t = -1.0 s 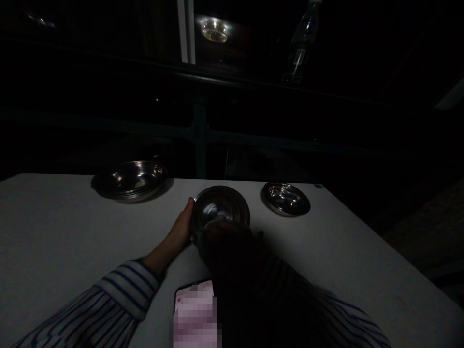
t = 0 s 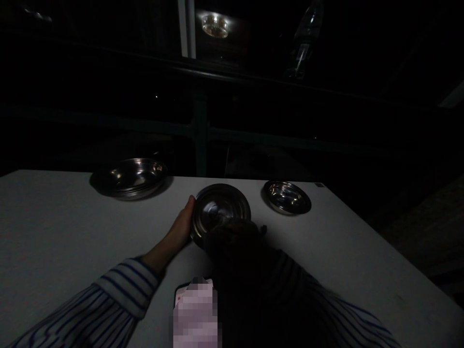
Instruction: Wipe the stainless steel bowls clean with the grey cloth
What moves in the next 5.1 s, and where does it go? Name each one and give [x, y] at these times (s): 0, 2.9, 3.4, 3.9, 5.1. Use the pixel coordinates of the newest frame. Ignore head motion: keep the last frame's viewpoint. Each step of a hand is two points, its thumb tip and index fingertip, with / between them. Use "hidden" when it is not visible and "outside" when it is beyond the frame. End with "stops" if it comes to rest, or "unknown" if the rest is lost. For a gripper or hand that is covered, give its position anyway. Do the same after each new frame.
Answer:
grey cloth: [231, 232] [220, 238] [221, 238] hidden [225, 238]
right hand: [213, 248]/[211, 234] [209, 256]/[205, 240] [206, 257]/[202, 241] unknown

